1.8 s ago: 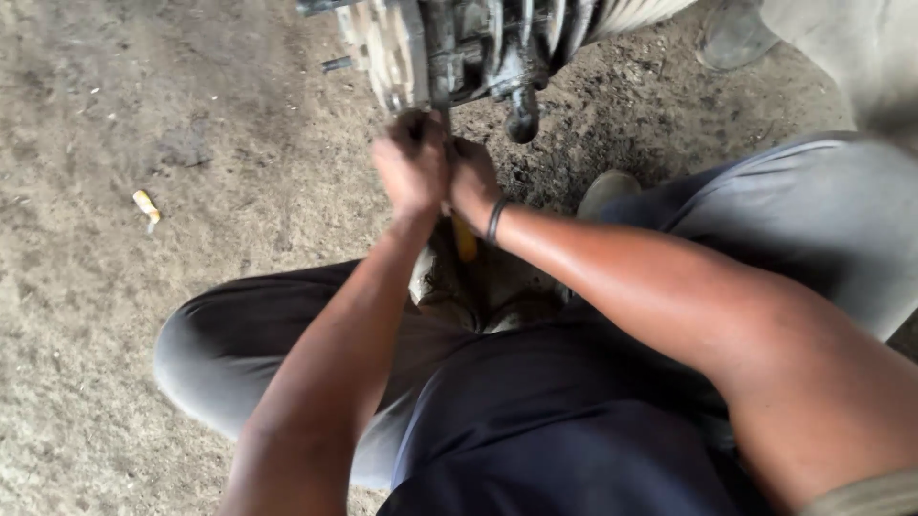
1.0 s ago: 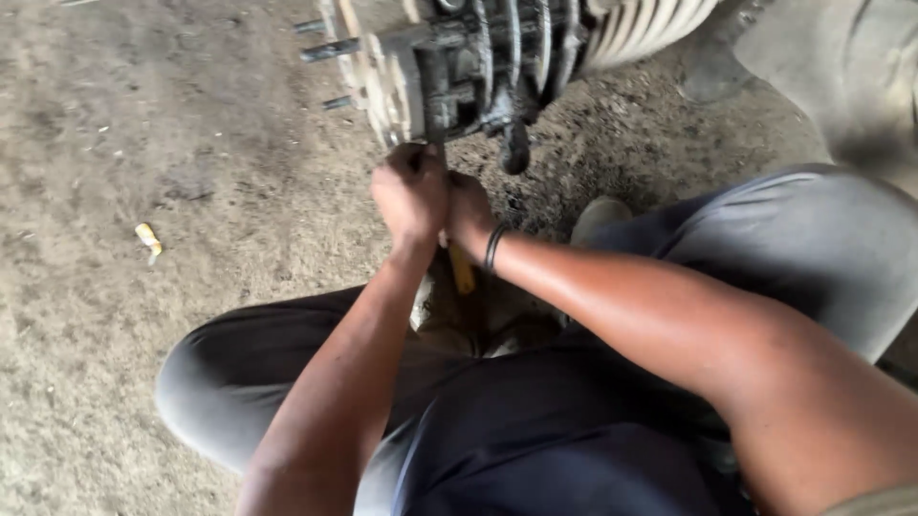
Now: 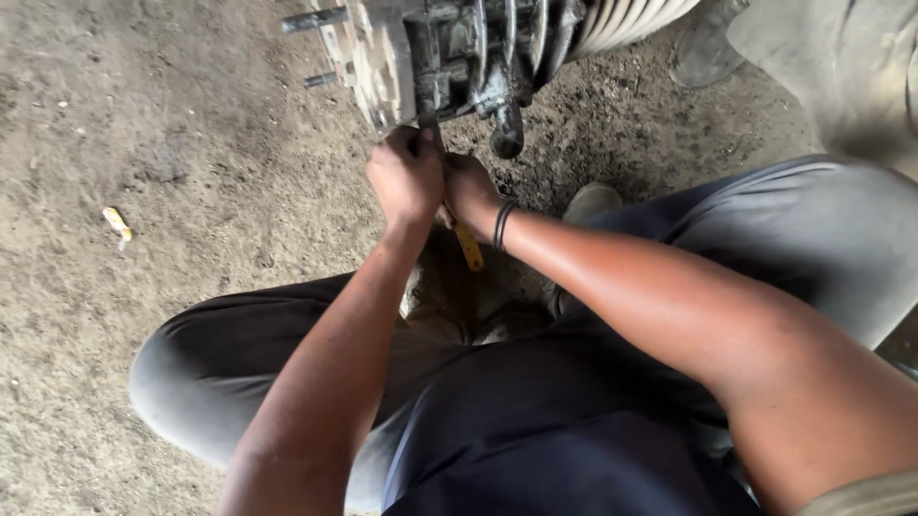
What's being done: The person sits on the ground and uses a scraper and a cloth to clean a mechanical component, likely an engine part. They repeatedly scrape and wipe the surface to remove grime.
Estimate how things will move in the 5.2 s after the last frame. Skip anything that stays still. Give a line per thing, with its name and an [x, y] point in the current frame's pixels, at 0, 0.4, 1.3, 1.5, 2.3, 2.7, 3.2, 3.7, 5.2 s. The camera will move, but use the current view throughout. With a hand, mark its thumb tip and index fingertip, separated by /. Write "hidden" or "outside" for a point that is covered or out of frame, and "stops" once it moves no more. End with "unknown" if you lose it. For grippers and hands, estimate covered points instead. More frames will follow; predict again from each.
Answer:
flat metal scraper blade with yellow end: [449, 193] [441, 197] [441, 191] [439, 193] [454, 177] [441, 156] [408, 159] [411, 162] [333, 106]
left hand: [423, 129]/[422, 134] [418, 130]/[420, 137] [417, 134]/[422, 146] [417, 131]/[424, 143] [433, 126]/[440, 134] [417, 108]/[425, 125] [372, 99]/[384, 121] [384, 106]/[385, 128] [329, 54]/[323, 68]
right hand: [439, 155]/[424, 183] [434, 164]/[423, 189] [432, 161]/[418, 189] [431, 160]/[416, 184] [440, 150]/[439, 180] [429, 139]/[421, 157] [393, 167]/[406, 169] [393, 171]/[400, 175] [397, 194]/[419, 190]

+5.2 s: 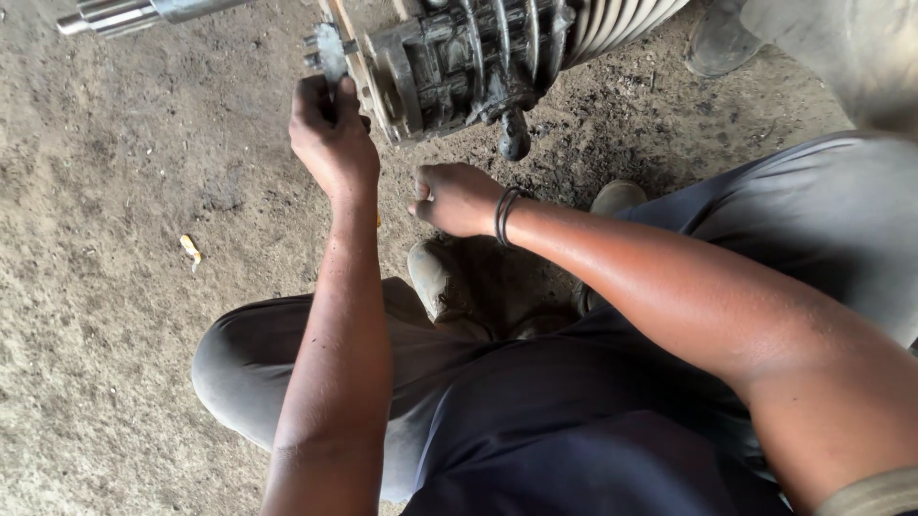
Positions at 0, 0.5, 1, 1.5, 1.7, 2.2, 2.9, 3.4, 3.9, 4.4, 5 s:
flat metal scraper blade with yellow end: [350, 129] [353, 117] [342, 175] [389, 156] [397, 140] [396, 148] [367, 156] [405, 150] [386, 150] [375, 128] [303, 142]
left hand: [344, 81]/[339, 95] [340, 81]/[346, 92] [322, 129]/[329, 139] [365, 107]/[375, 113] [390, 106]/[393, 114] [381, 103]/[384, 106] [354, 129]/[357, 129] [387, 111]/[376, 99] [376, 127]/[363, 118] [377, 114]/[358, 86] [292, 130]/[293, 114]
right hand: [412, 207]/[433, 203] [417, 215]/[432, 205] [418, 216]/[434, 207] [398, 202]/[405, 188] [419, 180]/[416, 165] [424, 177]/[414, 136] [412, 201]/[400, 188] [436, 175]/[412, 132] [426, 172]/[401, 148] [441, 183]/[411, 151] [453, 199]/[434, 191]

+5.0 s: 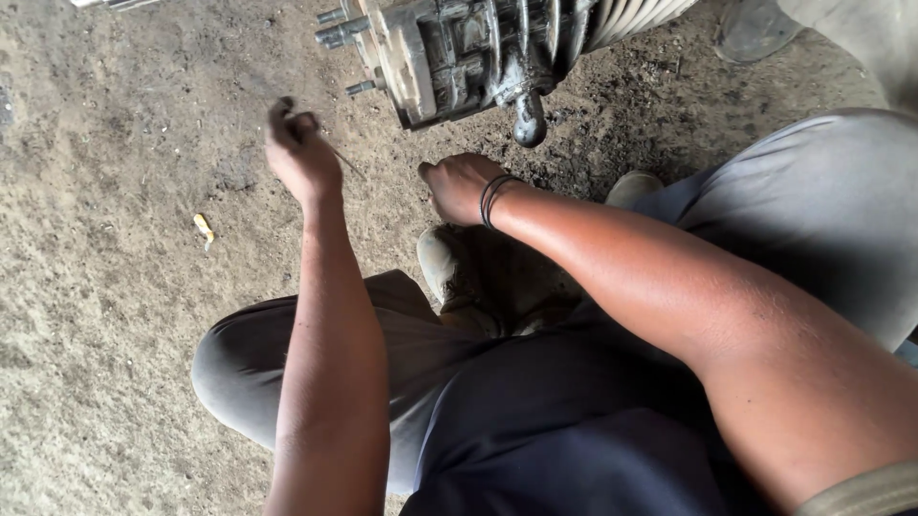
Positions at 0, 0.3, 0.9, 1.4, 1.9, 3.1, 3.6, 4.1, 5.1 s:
flat metal scraper blade with yellow end: [308, 129] [354, 134] [380, 180] [408, 185] [413, 210] [425, 199] [435, 195] [465, 184] [491, 182]
left hand: [298, 117]/[299, 101] [338, 123]/[348, 109] [373, 166]/[381, 158] [405, 171]/[410, 162] [415, 189]/[424, 195] [427, 196]/[430, 210] [442, 199]/[443, 193] [468, 177]/[467, 170] [469, 127]/[468, 147]
right hand: [453, 186]/[436, 178] [458, 208]/[451, 192] [464, 215]/[460, 204] [468, 225]/[470, 219] [476, 209]/[464, 190] [517, 179]/[521, 177] [514, 195]/[525, 191] [472, 215]/[488, 207] [497, 182]/[499, 185]

